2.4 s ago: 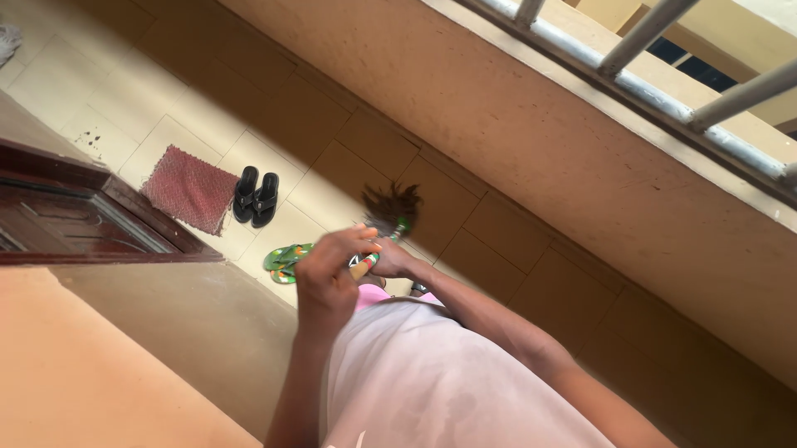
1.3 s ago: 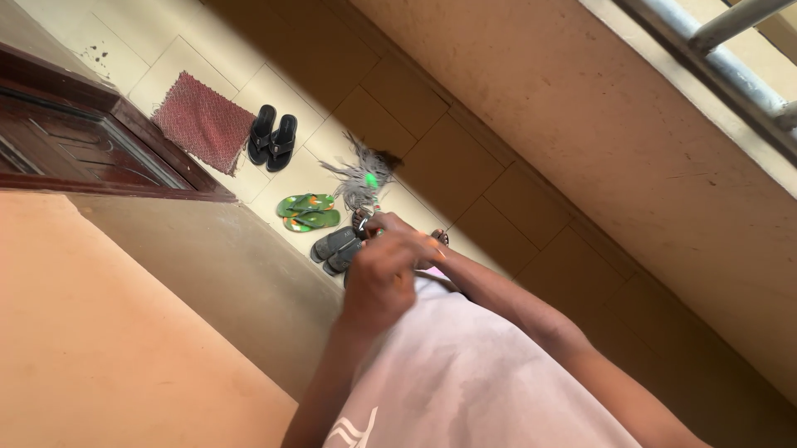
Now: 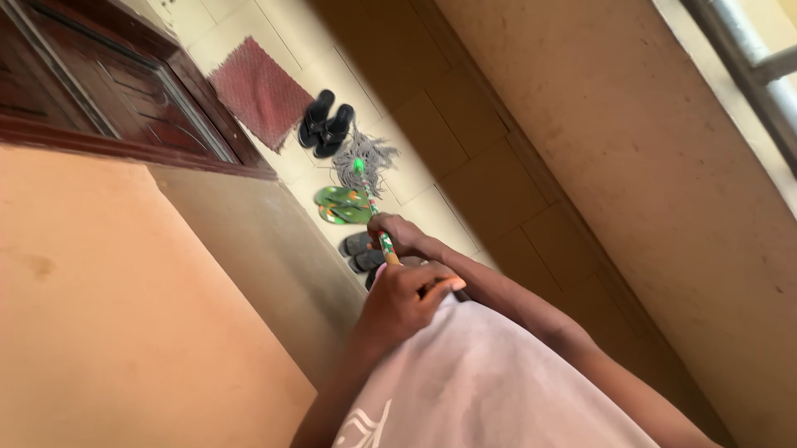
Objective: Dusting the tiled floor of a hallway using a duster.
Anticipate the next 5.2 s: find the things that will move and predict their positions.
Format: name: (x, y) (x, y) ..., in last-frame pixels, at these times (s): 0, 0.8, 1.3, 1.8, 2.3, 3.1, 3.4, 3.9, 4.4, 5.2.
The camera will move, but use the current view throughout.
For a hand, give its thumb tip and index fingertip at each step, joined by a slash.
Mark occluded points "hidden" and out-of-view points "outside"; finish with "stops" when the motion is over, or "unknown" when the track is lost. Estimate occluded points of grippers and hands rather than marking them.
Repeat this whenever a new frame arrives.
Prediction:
string mop duster with patterned handle: (364, 178) (492, 250) (494, 235) (532, 283) (544, 264) (554, 268) (491, 195) (472, 181) (486, 216) (482, 205)
left hand: (456, 283)/(452, 278) (486, 312)/(481, 315) (534, 376)/(530, 371) (547, 320)/(541, 322) (583, 367)/(573, 359) (480, 257)/(477, 268) (513, 311)/(503, 303) (448, 231)/(459, 232) (432, 243)/(441, 238) (434, 245)/(440, 235)
right hand: (371, 248)/(379, 239) (427, 294)/(424, 279) (435, 275)/(447, 275) (448, 315)/(434, 295) (469, 286)/(479, 281) (456, 265)/(456, 257) (426, 238)/(434, 236) (415, 227)/(423, 221) (416, 243)/(419, 232) (415, 240)/(415, 229)

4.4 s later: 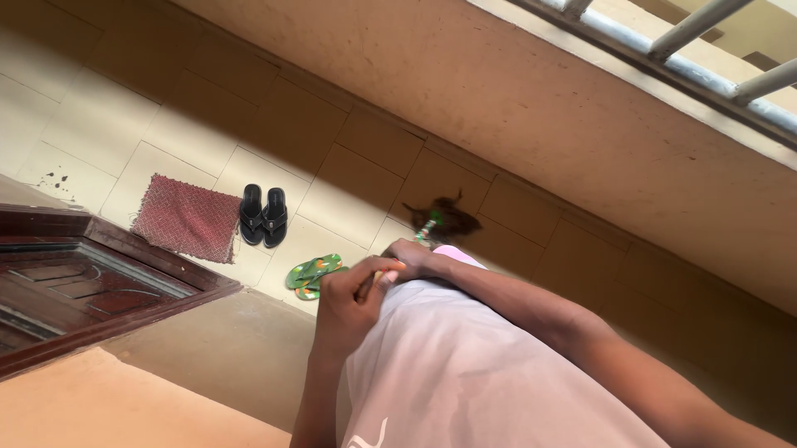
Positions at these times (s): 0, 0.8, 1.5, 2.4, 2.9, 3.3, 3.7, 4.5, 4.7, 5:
string mop duster with patterned handle: (431, 224) (422, 217) (443, 212) (514, 223) (387, 142) (392, 159) (434, 198) (310, 131) (309, 142) (352, 167)
left hand: (392, 273)/(396, 265) (392, 274)/(392, 263) (513, 289)/(511, 283) (446, 257)/(448, 250) (423, 238)/(424, 232) (362, 184)/(368, 191) (328, 181)/(348, 193) (372, 224)/(383, 222) (339, 202)/(344, 184) (311, 187)/(319, 176)
right hand: (389, 278)/(387, 266) (387, 276)/(382, 266) (423, 268)/(420, 258) (445, 264)/(448, 255) (374, 211)/(383, 205) (360, 206)/(365, 199) (370, 223)/(381, 213) (333, 189)/(342, 175) (328, 200)/(332, 176) (341, 216)/(343, 199)

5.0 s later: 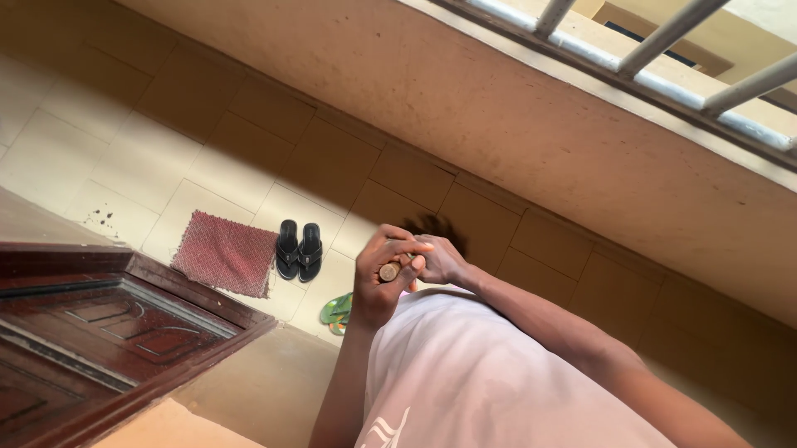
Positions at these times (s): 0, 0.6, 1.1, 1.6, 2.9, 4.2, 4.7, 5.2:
string mop duster with patterned handle: (435, 229) (414, 204) (408, 202) (447, 211) (452, 235) (597, 257) (588, 224) (620, 243)
left hand: (420, 261)/(427, 251) (449, 304)/(439, 301) (423, 277)/(431, 280) (405, 257)/(425, 257) (402, 259)/(414, 255) (557, 268)/(565, 253) (652, 321)/(666, 302) (638, 316)/(644, 300)
right hand: (410, 269)/(409, 251) (398, 245)/(409, 239) (393, 248)/(404, 244) (413, 247)/(420, 242) (408, 267)/(405, 259) (514, 268)/(518, 256) (529, 256)/(534, 250) (539, 266)/(544, 263)

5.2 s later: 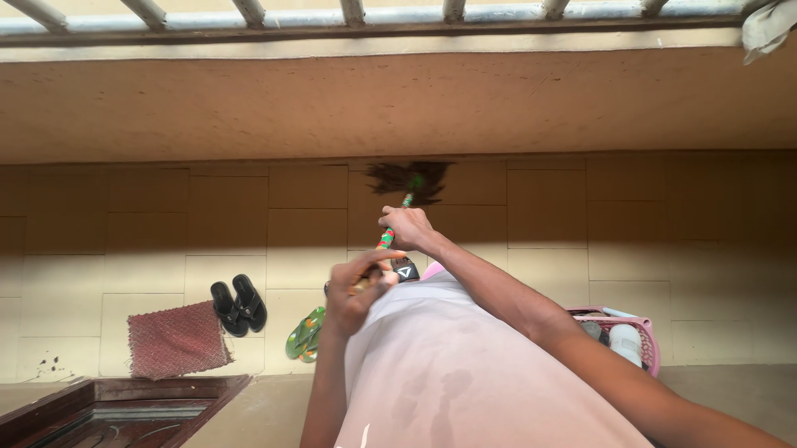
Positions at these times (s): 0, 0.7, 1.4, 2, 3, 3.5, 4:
string mop duster with patterned handle: (411, 193) (374, 233) (448, 229) (388, 223) (413, 214) (354, 214) (401, 211)
left hand: (393, 277)/(399, 256) (365, 282)/(374, 274) (354, 264)/(367, 254) (393, 291)/(405, 284) (353, 277)/(365, 266) (390, 279)/(398, 271) (308, 261)/(322, 247)
right hand: (384, 238)/(390, 232) (356, 278)/(350, 274) (398, 263)/(393, 257) (368, 269)/(368, 260) (377, 260)/(381, 257) (354, 263)/(360, 256) (364, 256)/(363, 251)

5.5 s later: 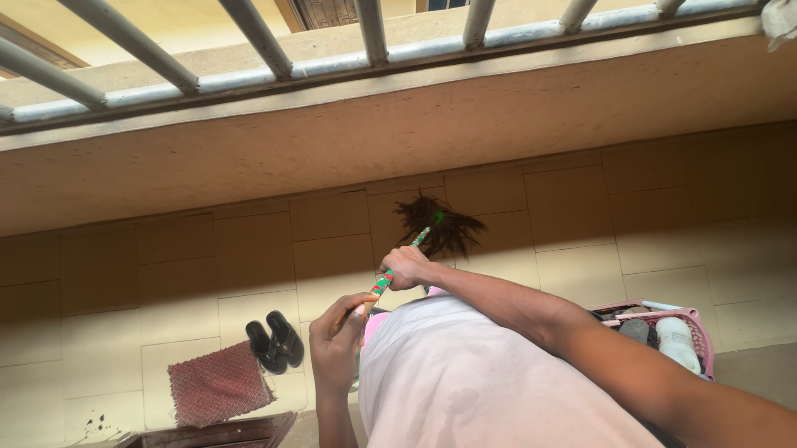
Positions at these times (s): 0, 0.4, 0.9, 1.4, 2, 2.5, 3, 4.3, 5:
string mop duster with patterned handle: (428, 229) (368, 240) (435, 223) (426, 220) (367, 224) (342, 222) (249, 247) (226, 269) (253, 264)
left hand: (359, 312)/(373, 298) (402, 308)/(413, 292) (369, 301)/(380, 282) (385, 281)/(396, 270) (380, 275)/(394, 254) (269, 293)/(284, 282) (222, 315)/(236, 310) (215, 347)/(230, 334) (183, 351)/(198, 338)
right hand: (394, 283)/(391, 277) (372, 291)/(378, 282) (401, 279)/(399, 274) (391, 275)/(397, 269) (368, 274)/(375, 267) (326, 277)/(336, 271) (271, 292)/(279, 287) (263, 303)/(264, 294) (268, 299)/(277, 287)

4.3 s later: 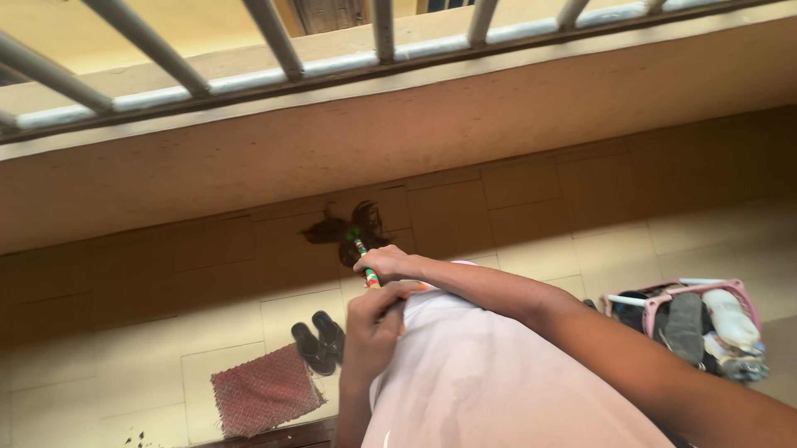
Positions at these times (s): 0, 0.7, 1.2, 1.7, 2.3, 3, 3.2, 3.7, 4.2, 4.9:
string mop duster with patterned handle: (357, 241) (386, 234) (334, 249) (359, 240) (262, 230) (290, 188) (304, 177) (269, 197) (295, 242) (284, 242)
left hand: (402, 303)/(420, 288) (370, 309)/(386, 294) (347, 307)/(357, 291) (315, 301)/(327, 292) (332, 252)/(339, 236) (273, 202)/(274, 189) (278, 168)/(292, 174) (334, 170)/(345, 181) (316, 224)/(335, 226) (335, 197)/(357, 229)
right hand: (369, 283)/(365, 275) (374, 279)/(381, 266) (356, 290)/(350, 277) (359, 281)/(357, 273) (317, 259)/(311, 253) (350, 246)/(344, 243) (350, 237)/(346, 235) (332, 234)/(328, 225) (360, 258)/(353, 264) (348, 252)/(343, 254)

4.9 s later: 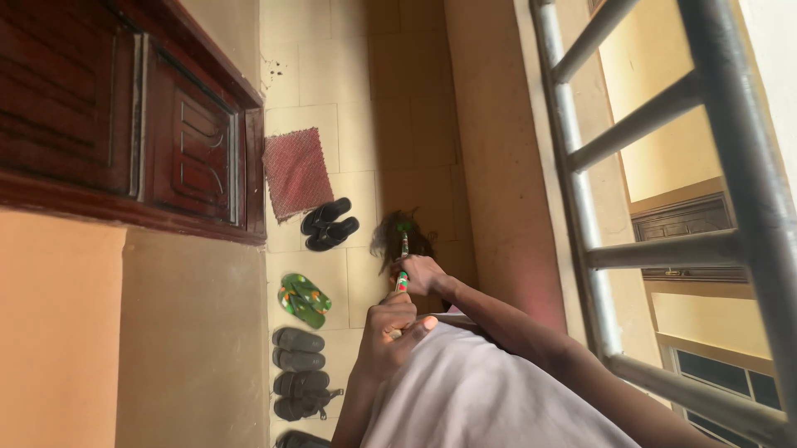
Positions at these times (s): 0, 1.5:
string mop duster with patterned handle: (405, 238) (392, 284)
left hand: (432, 320)/(399, 335) (418, 366)/(399, 394)
right hand: (396, 286)/(395, 278) (398, 338)/(396, 330)

